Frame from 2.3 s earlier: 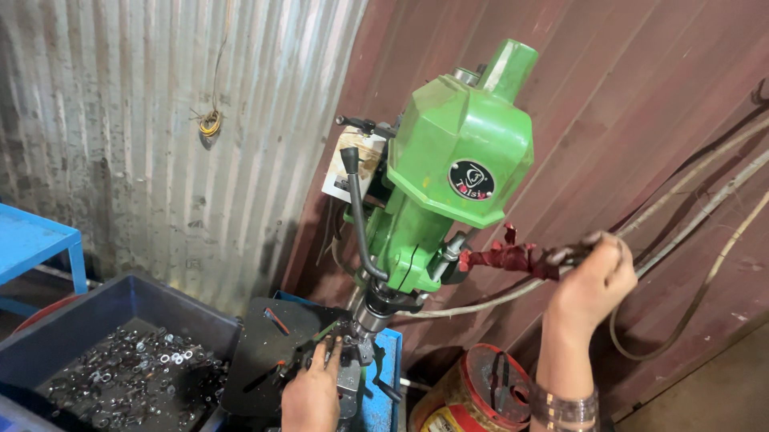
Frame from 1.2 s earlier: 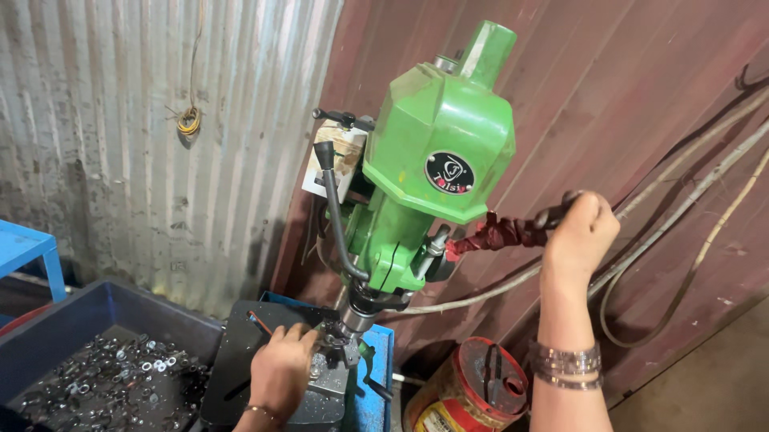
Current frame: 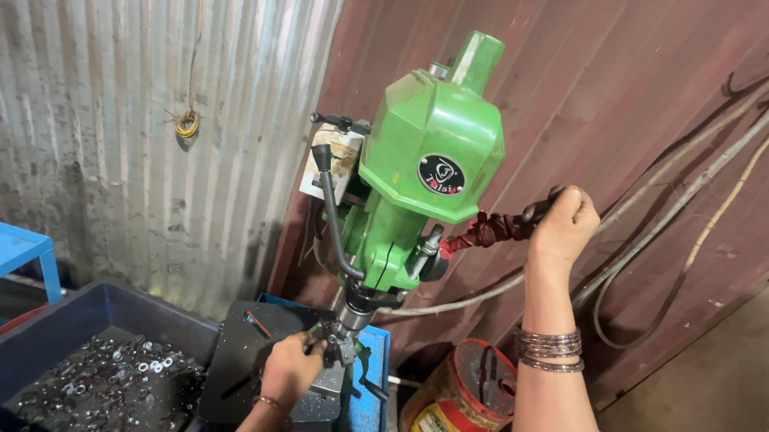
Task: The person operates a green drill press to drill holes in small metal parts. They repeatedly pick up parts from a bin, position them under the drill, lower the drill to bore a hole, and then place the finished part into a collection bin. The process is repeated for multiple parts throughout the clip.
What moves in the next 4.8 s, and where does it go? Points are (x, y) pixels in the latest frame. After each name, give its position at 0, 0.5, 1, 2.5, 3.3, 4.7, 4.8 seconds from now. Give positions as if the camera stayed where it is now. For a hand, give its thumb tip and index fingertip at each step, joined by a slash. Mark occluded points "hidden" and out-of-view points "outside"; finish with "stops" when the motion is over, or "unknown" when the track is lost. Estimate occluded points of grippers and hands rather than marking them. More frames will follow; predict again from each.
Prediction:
drill press feed lever wrapped in red cloth: (501, 228) (494, 279) (483, 303) (483, 300) (498, 233) (504, 227) (503, 227)
left hand: (323, 344)/(314, 348) (319, 336)/(309, 341) (317, 337)/(311, 333) (319, 338)/(314, 337) (319, 340)/(309, 333) (295, 399)/(271, 376) (286, 396)/(269, 374)
right hand: (569, 190)/(550, 194) (573, 290)/(545, 294) (545, 331)/(517, 332) (553, 339)/(526, 336) (569, 196)/(550, 214) (573, 189)/(551, 205) (573, 191)/(550, 204)

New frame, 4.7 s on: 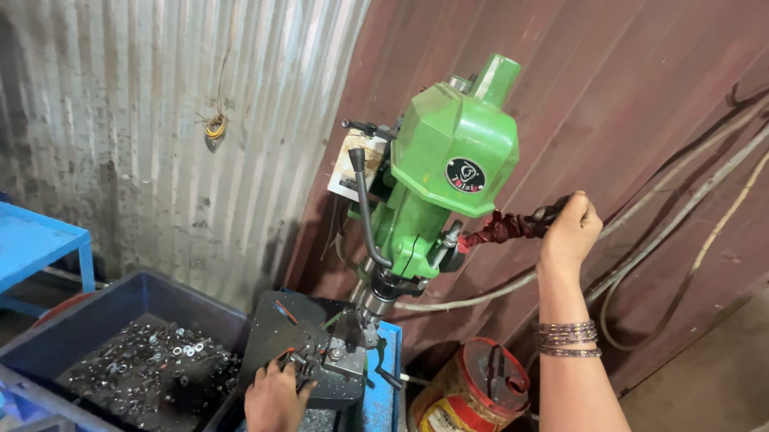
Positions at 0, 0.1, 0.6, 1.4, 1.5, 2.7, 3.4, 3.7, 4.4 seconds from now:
drill press feed lever wrapped in red cloth: (514, 227) (514, 227) (514, 229) (516, 231) (516, 237) (500, 292) (514, 230) (517, 230) (515, 236)
small dark metal part: (300, 365) (297, 362) (328, 354) (342, 330) stops
left hand: (314, 386)/(292, 364) (306, 383)/(290, 362) (324, 340)/(319, 327) (351, 335)/(342, 325) (347, 339)/(339, 328) (337, 329)/(333, 324) (342, 340)/(342, 326) (338, 343)/(340, 329) (332, 330)/(324, 331)
right hand: (581, 192)/(559, 207) (580, 194)/(558, 206) (578, 194)/(554, 209) (583, 198)/(563, 213) (586, 207)/(564, 217) (569, 329)/(545, 323) (579, 198)/(558, 207) (581, 200)/(559, 207) (581, 206)/(562, 217)

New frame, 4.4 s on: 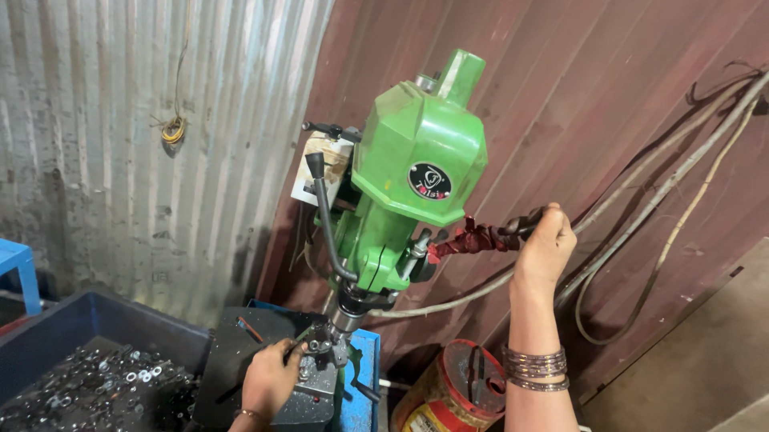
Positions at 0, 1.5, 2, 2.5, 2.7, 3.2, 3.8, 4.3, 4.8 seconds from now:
drill press feed lever wrapped in red cloth: (489, 239) (471, 298) (474, 297) (491, 225) (488, 228) (471, 295) (484, 267) (487, 227) (486, 228)
left hand: (304, 343)/(296, 344) (307, 342)/(306, 337) (299, 363)/(310, 336) (306, 388)/(309, 334) (309, 392)/(310, 332) (300, 370)/(311, 335) (305, 366)/(310, 338) (163, 421)/(152, 389) (252, 388)/(246, 363)
right hand: (553, 207)/(535, 218) (541, 329)/(516, 328) (542, 328)/(519, 325) (551, 187)/(531, 200) (554, 186)/(534, 197) (540, 332)/(517, 331) (555, 262)/(533, 271) (551, 192)/(532, 202) (551, 191)/(531, 205)

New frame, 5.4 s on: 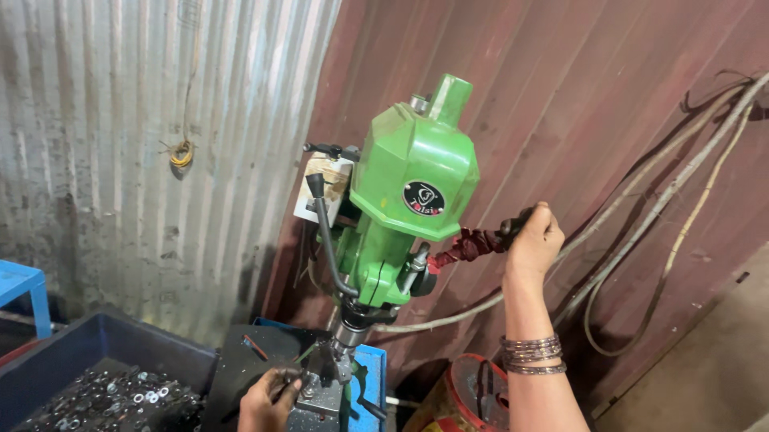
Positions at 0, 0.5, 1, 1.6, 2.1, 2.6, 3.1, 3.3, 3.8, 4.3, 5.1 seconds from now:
drill press feed lever wrapped in red cloth: (482, 242) (484, 242) (484, 253) (471, 309) (471, 310) (488, 279) (482, 284) (472, 309) (473, 310) (488, 257) (485, 241)
small dark metal part: (297, 377) (321, 358) stops
left hand: (304, 372)/(301, 358) (318, 353)/(315, 343) (320, 364)/(316, 356) (318, 366)/(316, 357) (312, 359)/(312, 357) (313, 361)/(310, 359) (315, 358)/(311, 357) (316, 358)/(314, 355) (313, 360)/(312, 357) (316, 363)/(312, 354) (317, 365)/(306, 363)
right hand: (545, 204)/(525, 218) (546, 203)/(526, 219) (552, 220)/(532, 233) (543, 343)/(520, 338) (541, 346)/(519, 340) (564, 265)/(542, 274) (556, 286)/(535, 302) (541, 342)/(518, 357) (548, 342)/(519, 356) (564, 228)/(543, 247) (552, 202)/(537, 220)

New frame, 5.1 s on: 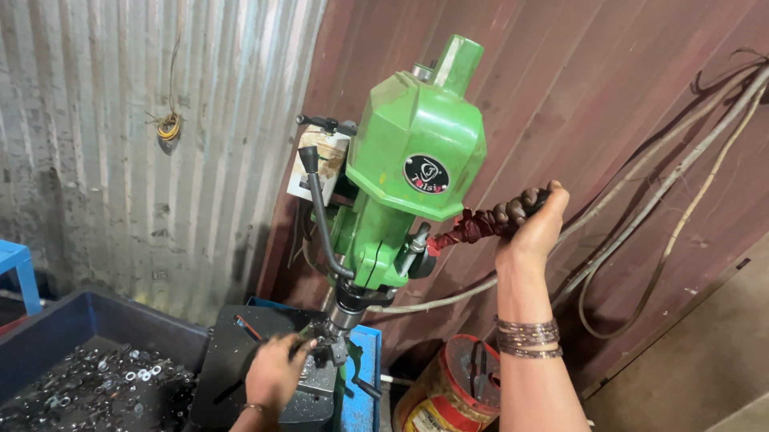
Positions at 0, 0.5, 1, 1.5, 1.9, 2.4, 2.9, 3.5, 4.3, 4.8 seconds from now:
drill press feed lever wrapped in red cloth: (485, 223) (471, 286) (471, 293) (471, 292) (490, 243) (477, 282) (468, 292) (468, 292) (488, 224) (483, 222)
small dark metal part: (318, 336) (317, 335) (316, 337) (317, 336) (320, 339) (318, 338) (315, 335) (317, 334) (317, 346) (312, 388)
left hand: (311, 345)/(300, 343) (312, 341)/(306, 338) (306, 348)/(306, 343) (301, 374)/(311, 337) (308, 376)/(310, 333) (299, 394)/(308, 339) (295, 383)/(309, 332) (295, 382)/(308, 331) (308, 355)/(301, 344) (308, 394)/(301, 376)
right hand: (557, 183)/(541, 202) (555, 312)/(523, 324) (547, 328)/(517, 337) (548, 327)/(517, 336) (561, 214)/(549, 229) (548, 297)/(532, 318) (534, 324)/(512, 341) (537, 320)/(515, 337) (549, 181)/(539, 193) (547, 178)/(535, 189)

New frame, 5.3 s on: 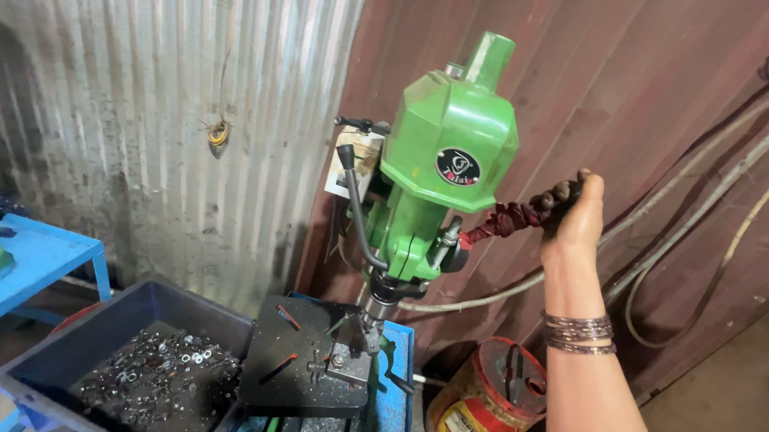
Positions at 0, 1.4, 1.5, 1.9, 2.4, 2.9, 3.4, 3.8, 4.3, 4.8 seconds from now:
drill press feed lever wrapped in red cloth: (514, 217) (506, 221) (506, 221) (505, 221) (508, 265) (500, 291) (501, 291) (520, 242) (523, 215) (520, 215)
left hand: outside/(239, 409) (328, 325)/(332, 323) (328, 323)/(329, 323) (338, 334)/(330, 325) (334, 357)/(338, 330) (332, 361)/(342, 326) (334, 372)/(345, 327) (343, 362)/(348, 329) (336, 349)/(330, 339) (354, 337)/(347, 346)
right hand: (588, 170)/(575, 189) (579, 177)/(556, 202) (579, 177)/(555, 202) (579, 178)/(555, 204) (587, 265)/(558, 283) (566, 324)/(540, 335) (572, 328)/(545, 336) (604, 215)/(584, 228) (586, 168)/(574, 183) (586, 167)/(573, 181)

